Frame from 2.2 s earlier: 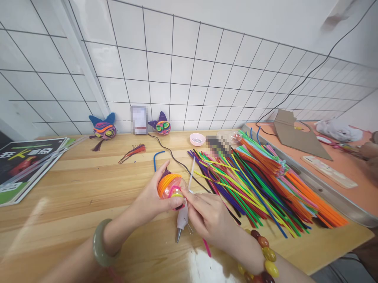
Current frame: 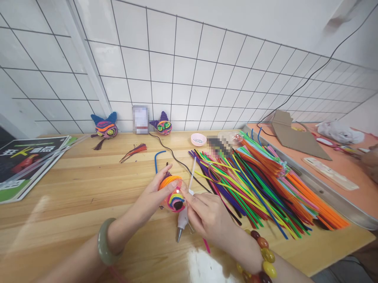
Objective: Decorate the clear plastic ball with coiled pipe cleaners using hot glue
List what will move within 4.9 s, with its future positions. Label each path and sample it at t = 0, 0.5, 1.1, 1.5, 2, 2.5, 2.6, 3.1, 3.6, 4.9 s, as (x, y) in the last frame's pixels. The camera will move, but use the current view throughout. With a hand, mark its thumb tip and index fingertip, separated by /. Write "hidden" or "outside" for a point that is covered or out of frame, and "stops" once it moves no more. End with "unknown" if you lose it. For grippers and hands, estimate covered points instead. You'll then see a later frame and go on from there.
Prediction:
pink pipe cleaner: (206, 244) (204, 244) (193, 230) (190, 226) (189, 225) (188, 224) (186, 223) (184, 221) (183, 220) (180, 221)
right hand: (190, 205)/(178, 189) (189, 205)/(177, 190) (188, 204)/(176, 187) (185, 206)/(176, 185) (184, 206)/(176, 185) (182, 206)/(175, 185) (182, 206)/(175, 184) (180, 207)/(175, 183) (180, 207)/(175, 183) (176, 206)/(174, 181)

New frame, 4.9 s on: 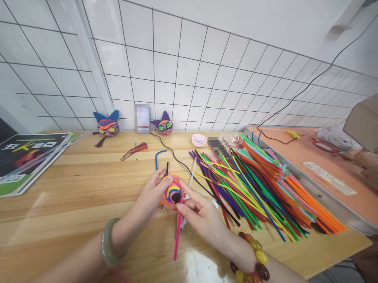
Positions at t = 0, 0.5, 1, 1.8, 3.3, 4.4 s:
pink pipe cleaner: (180, 219) (179, 218) (180, 218) (181, 215) (182, 222) (196, 220)
left hand: (175, 175)/(169, 167) (173, 175)/(169, 169) (169, 174)/(170, 169) (167, 168)/(171, 166) (178, 193)/(174, 166) (180, 186)/(168, 164)
right hand: (176, 205)/(174, 180) (176, 204)/(174, 180) (176, 205)/(174, 181) (179, 203)/(176, 181) (179, 214)/(171, 190) (184, 195)/(182, 177)

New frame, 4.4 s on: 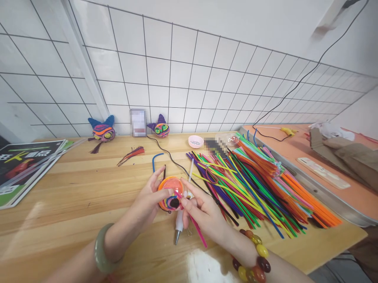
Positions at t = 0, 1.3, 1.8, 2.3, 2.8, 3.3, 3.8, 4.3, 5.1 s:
pink pipe cleaner: (194, 222) (195, 222) (191, 209) (179, 197) (179, 199) (177, 201) (176, 195) (186, 203) (184, 202)
left hand: (177, 189)/(165, 167) (179, 190)/(166, 167) (176, 187)/(166, 169) (173, 185)/(164, 168) (173, 185)/(165, 169) (173, 185)/(165, 172) (164, 171)/(174, 175) (174, 185)/(171, 173) (173, 180)/(167, 175)
right hand: (181, 198)/(179, 179) (180, 198)/(181, 179) (186, 191)/(182, 178) (182, 203)/(176, 198) (182, 205)/(171, 197) (184, 207)/(173, 200) (186, 206)/(174, 199) (187, 199)/(176, 194) (185, 194)/(175, 187)

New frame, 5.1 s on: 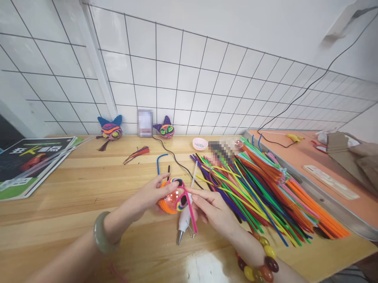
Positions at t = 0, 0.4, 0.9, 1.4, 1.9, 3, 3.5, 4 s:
plastic ball decorated with pipe cleaners: (172, 197) (172, 196) (171, 194) (171, 191) (170, 192) (170, 193) (167, 190) (158, 183)
pink pipe cleaner: (189, 203) (187, 205) (183, 209) (183, 211) (182, 212) (178, 202) (176, 210) (160, 205)
left hand: (178, 180)/(171, 175) (178, 181)/(172, 174) (178, 189)/(174, 170) (179, 186)/(171, 167) (181, 189)/(171, 169) (179, 183)/(171, 169) (177, 186)/(168, 166) (162, 180)/(159, 156)
right hand: (190, 194)/(180, 187) (190, 197)/(179, 189) (188, 208)/(179, 197) (187, 210)/(178, 198) (186, 211)/(177, 199) (186, 210)/(175, 199) (191, 204)/(182, 198) (193, 202)/(197, 205)

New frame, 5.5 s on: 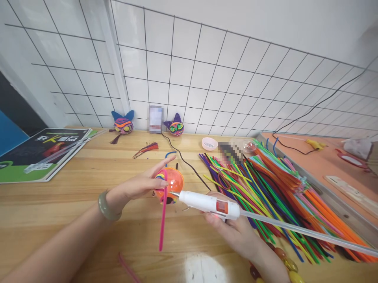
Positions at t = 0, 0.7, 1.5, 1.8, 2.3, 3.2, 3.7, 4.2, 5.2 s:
pink pipe cleaner: hidden (163, 218) (192, 182) (193, 185) (193, 189) (194, 192) (195, 194) (195, 193) (197, 197)
white hot glue gun: (210, 205) (209, 206) (213, 201) (212, 201) (213, 202) (214, 203) (215, 203) (219, 200) (217, 201)
right hand: (204, 212)/(207, 219) (202, 214)/(208, 221) (207, 210)/(203, 213) (207, 210)/(205, 215) (207, 210)/(206, 217) (209, 212)/(211, 220) (209, 213)/(212, 221) (214, 207)/(219, 218) (209, 209)/(206, 211)

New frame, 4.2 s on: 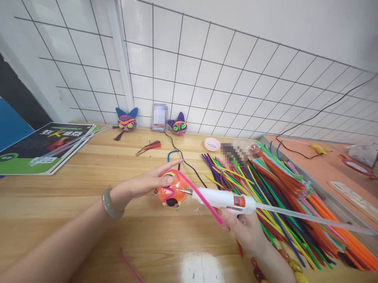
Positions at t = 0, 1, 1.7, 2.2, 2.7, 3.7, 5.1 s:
plastic ball decorated with pipe cleaners: (172, 189) (174, 192) (167, 173) (164, 167) (166, 168) (187, 196) (189, 198)
pink pipe cleaner: (198, 193) (200, 197) (184, 161) (182, 149) (186, 151) (212, 218) (209, 231)
white hot glue gun: (224, 200) (221, 202) (212, 201) (201, 194) (194, 198) (205, 213) hidden
left hand: (176, 178)/(182, 161) (177, 181)/(184, 163) (168, 160)/(170, 152) (165, 152)/(165, 145) (167, 155)/(167, 148) (193, 184)/(187, 167) (197, 189)/(187, 167)
right hand: (218, 207)/(222, 218) (213, 209)/(209, 211) (208, 208)/(205, 206) (211, 195)/(200, 182) (213, 205)/(195, 186) (210, 212)/(202, 200) (212, 220)/(197, 212)

